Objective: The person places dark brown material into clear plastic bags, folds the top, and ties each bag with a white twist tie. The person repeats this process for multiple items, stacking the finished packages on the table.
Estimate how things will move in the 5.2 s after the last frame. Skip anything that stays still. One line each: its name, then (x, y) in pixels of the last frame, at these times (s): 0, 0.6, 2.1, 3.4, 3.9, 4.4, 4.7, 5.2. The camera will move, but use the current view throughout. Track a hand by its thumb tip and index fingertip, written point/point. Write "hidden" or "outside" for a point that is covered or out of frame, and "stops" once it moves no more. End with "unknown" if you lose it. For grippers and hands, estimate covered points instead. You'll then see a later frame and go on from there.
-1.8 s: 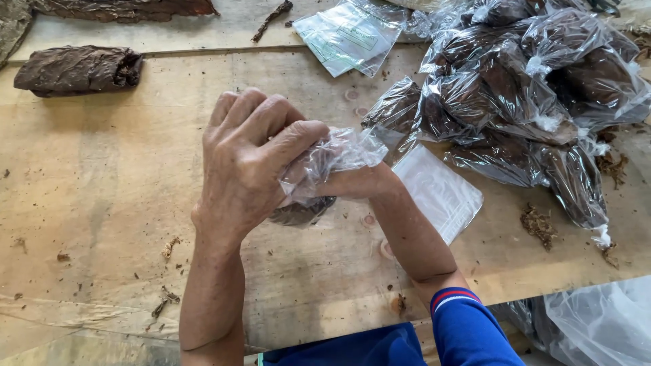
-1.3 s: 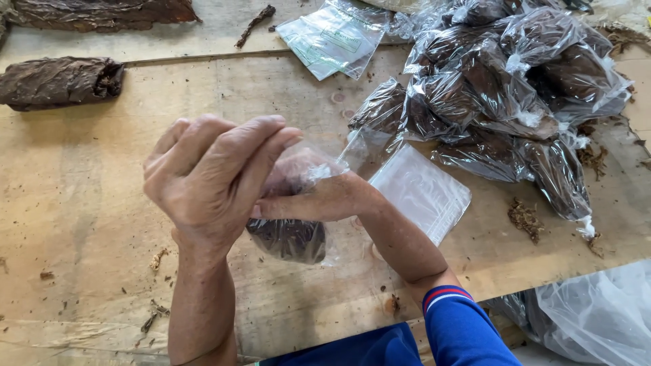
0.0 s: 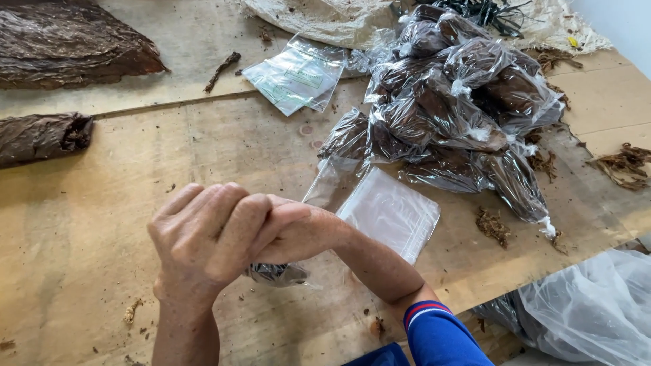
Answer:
clear plastic bag filled with dark brown leaves: (277, 270) (272, 271) (282, 179) (255, 205) (275, 218) (275, 242) (280, 249) (318, 241)
left hand: (297, 205)/(262, 212) (136, 189)/(134, 240) (285, 197)/(284, 173) (271, 195)/(276, 159) (296, 207)/(283, 153) (247, 161)/(252, 160) (194, 186)/(214, 182) (278, 231)/(301, 175)
right hand: (243, 243)/(250, 247) (237, 248)/(245, 244) (311, 153)/(288, 108) (265, 184)/(239, 155) (267, 216)/(256, 188) (254, 217)/(260, 215) (263, 213)/(253, 211) (295, 204)/(277, 178)

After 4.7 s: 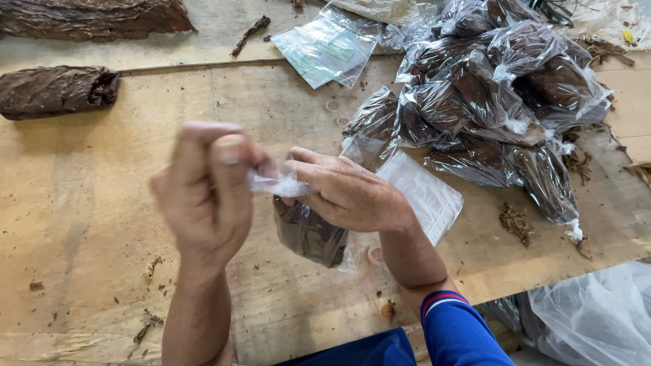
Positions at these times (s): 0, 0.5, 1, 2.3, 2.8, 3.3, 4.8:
clear plastic bag filled with dark brown leaves: (310, 229) (345, 224) (348, 209) (339, 165) (312, 86) (323, 269) (316, 111)
left hand: (230, 155)/(249, 152) (306, 210)/(340, 153) (275, 181)/(278, 174) (289, 148)/(276, 149) (369, 162)/(367, 182) (367, 170)/(374, 168) (313, 112)/(306, 107)
right hand: (292, 190)/(282, 186) (322, 183)/(307, 154) (320, 180)/(318, 170) (344, 126)/(331, 113) (368, 142)/(375, 135) (417, 201)/(396, 219) (312, 85)/(306, 82)

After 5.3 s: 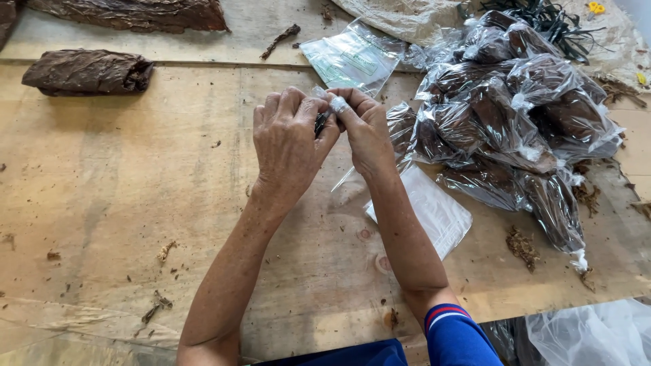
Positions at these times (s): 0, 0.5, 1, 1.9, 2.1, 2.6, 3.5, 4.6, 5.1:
clear plastic bag filled with dark brown leaves: (325, 122) (310, 135) (312, 160) (310, 154) (314, 161) (314, 151) (317, 133) hidden (548, 61)
left hand: (328, 119)/(323, 112) (310, 110)/(308, 104) (322, 109)/(321, 104) (289, 91)/(283, 88) (297, 95)/(288, 91) (323, 138)/(309, 91) (277, 87)/(241, 54) (295, 105)/(282, 106) (300, 109)/(284, 115)
right hand: (328, 97)/(320, 92) (322, 107)/(324, 103) (338, 105)/(335, 101) (321, 118)/(326, 95) (306, 135)/(313, 102) (330, 117)/(342, 105) (325, 131)/(331, 122) (450, 94)/(448, 81) (408, 218)/(402, 191)

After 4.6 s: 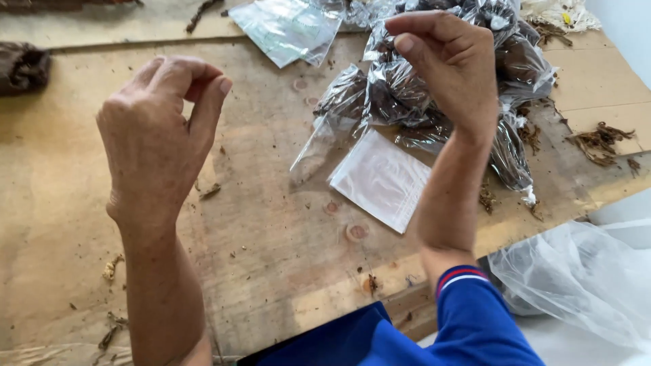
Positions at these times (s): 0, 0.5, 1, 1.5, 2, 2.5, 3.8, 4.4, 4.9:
clear plastic bag: hidden (374, 179) (347, 166) (329, 111) (285, 93) (273, 148) (261, 146) (269, 149) (270, 149)
left hand: (230, 78)/(214, 80) (237, 82)/(219, 91) (261, 97)/(236, 96) (283, 176)/(288, 79) (230, 81)/(227, 74) (253, 98)/(256, 106) (239, 70)/(234, 75) (267, 83)/(262, 81) (255, 65)/(257, 86)
right hand: (398, 47)/(394, 32) (374, 185)/(364, 159) (356, 152)/(349, 147) (353, 21)/(346, 34) (325, 12)/(318, 25) (276, 90)/(277, 20) (285, 61)/(290, 35) (276, 86)/(280, 81) (278, 67)/(281, 87)

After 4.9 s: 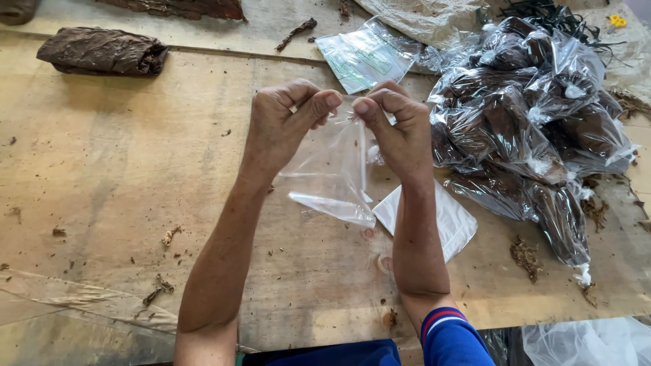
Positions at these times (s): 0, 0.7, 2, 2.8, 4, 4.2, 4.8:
clear plastic bag: (331, 168) (319, 167) (315, 135) (319, 129) (333, 103) (321, 110) (336, 99)
left hand: (337, 95)/(332, 112) (330, 106)/(325, 100) (325, 92)/(323, 92) (321, 88)/(318, 96) (320, 90)/(314, 92) (302, 81)/(302, 82) (324, 103)/(318, 96)
right hand: (355, 99)/(352, 116) (342, 106)/(347, 110) (335, 107)/(341, 103) (341, 119)/(348, 115) (364, 78)/(358, 91) (342, 96)/(342, 100) (347, 86)/(346, 107)

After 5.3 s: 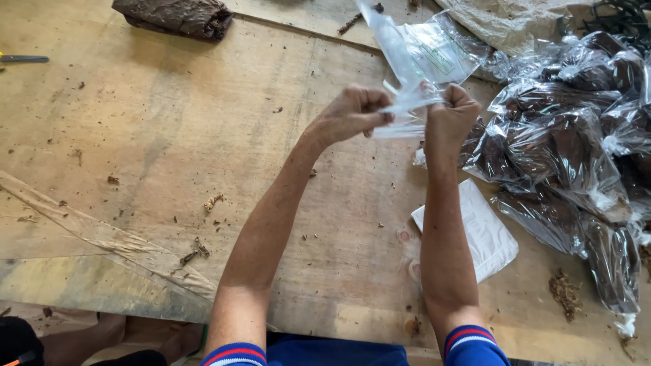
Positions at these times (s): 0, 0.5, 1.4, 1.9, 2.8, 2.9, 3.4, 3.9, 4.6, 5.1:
clear plastic bag: (405, 81) (399, 98) (415, 100) (397, 122) (365, 110) (365, 112) (347, 105) (346, 102) (337, 99) (322, 98)
folded bundle of dark brown leaves: (173, 15) (173, 15) (310, 158) (326, 171) (344, 197) (341, 200) (339, 189) (347, 177) (344, 160) (331, 155)
left hand: (385, 117)/(390, 112) (223, 60)/(218, 49) (337, 147)/(339, 139) (328, 174)/(327, 148) (352, 193)/(352, 150) (349, 191)/(338, 125) (342, 171)/(329, 118) (343, 157)/(322, 107) (328, 141)/(311, 112) (304, 124)/(290, 120)
right hand: (425, 89)/(429, 104) (412, 98)/(430, 89) (436, 92)/(438, 95) (403, 116)/(414, 113) (362, 153)/(361, 136) (357, 154)/(355, 133) (376, 133)/(373, 132) (379, 115)/(380, 130) (357, 131)/(362, 129) (342, 159)/(345, 140)

